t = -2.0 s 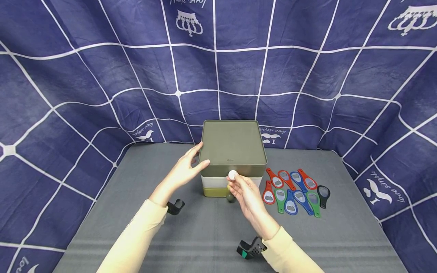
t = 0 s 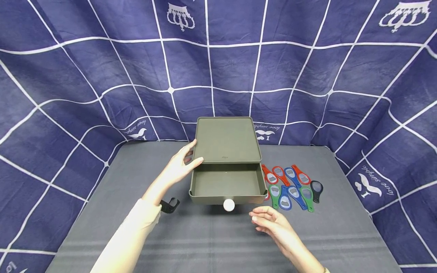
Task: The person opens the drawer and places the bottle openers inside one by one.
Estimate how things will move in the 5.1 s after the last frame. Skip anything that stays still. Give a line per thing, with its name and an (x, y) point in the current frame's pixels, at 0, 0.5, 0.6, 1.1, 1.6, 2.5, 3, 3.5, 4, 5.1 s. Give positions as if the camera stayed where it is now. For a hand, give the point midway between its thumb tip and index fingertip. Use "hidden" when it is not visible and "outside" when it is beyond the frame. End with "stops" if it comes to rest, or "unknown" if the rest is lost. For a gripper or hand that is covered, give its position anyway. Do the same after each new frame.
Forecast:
black bottle opener: (316, 190) (316, 190) (316, 190) (316, 190) (316, 188) (318, 187) (307, 172) (270, 157) (238, 174) (226, 191)
right hand: (253, 217) (307, 191) (313, 190) (326, 192) (321, 193) (321, 195) (311, 178) (273, 162) (239, 178) (231, 189)

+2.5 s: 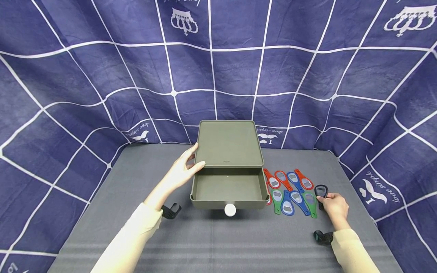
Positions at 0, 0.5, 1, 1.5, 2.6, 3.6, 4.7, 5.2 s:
black bottle opener: (321, 193) (310, 178) (271, 162) (239, 179) (228, 196) stops
right hand: (325, 200) (314, 183) (275, 167) (241, 182) (232, 193) (300, 176) (313, 201) (314, 203)

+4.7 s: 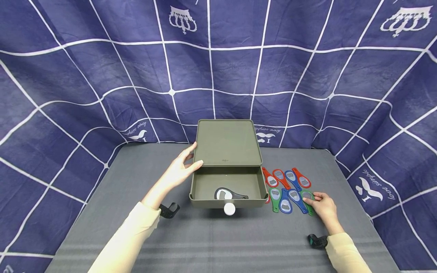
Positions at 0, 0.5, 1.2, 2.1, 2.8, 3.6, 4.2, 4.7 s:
green bottle opener: (308, 199) (308, 200) (310, 200) (269, 162) (233, 182) (228, 189) stops
right hand: (311, 200) (312, 201) (314, 203) (271, 164) (233, 184) (227, 192) (231, 182) (268, 165)

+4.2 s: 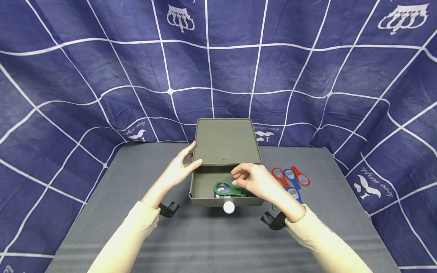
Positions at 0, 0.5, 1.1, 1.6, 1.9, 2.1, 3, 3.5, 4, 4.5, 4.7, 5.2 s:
blue bottle opener: (295, 196) (295, 196) (295, 196) (295, 196) (295, 197) (295, 197) (298, 193) (290, 171) (258, 159) (234, 173) (232, 178) (229, 183)
right hand: (230, 181) (267, 163) (296, 177) (298, 197) (300, 200) (299, 201) (302, 197) (293, 175) (262, 164) (236, 176) (232, 181) (229, 182)

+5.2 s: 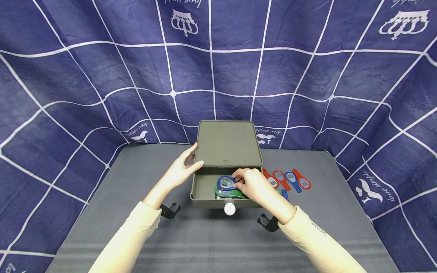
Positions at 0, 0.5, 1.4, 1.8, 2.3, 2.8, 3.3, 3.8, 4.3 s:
olive green drawer with white knob: (229, 190) (229, 190) (230, 190) (229, 190) (229, 184) (229, 174) stops
right hand: (230, 184) (233, 184) (228, 221) (225, 216) (223, 205) (224, 187) (225, 182) (226, 187) (225, 193)

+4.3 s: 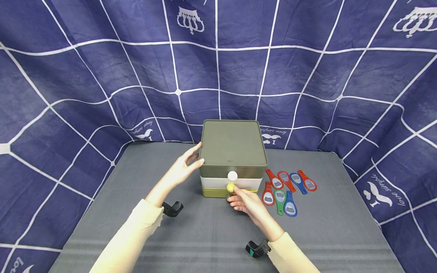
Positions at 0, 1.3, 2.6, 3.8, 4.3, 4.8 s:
white drawer with yellow knob: (231, 183) (232, 196) stops
right hand: (229, 194) (227, 217) (260, 220) (291, 202) (291, 204) (292, 195)

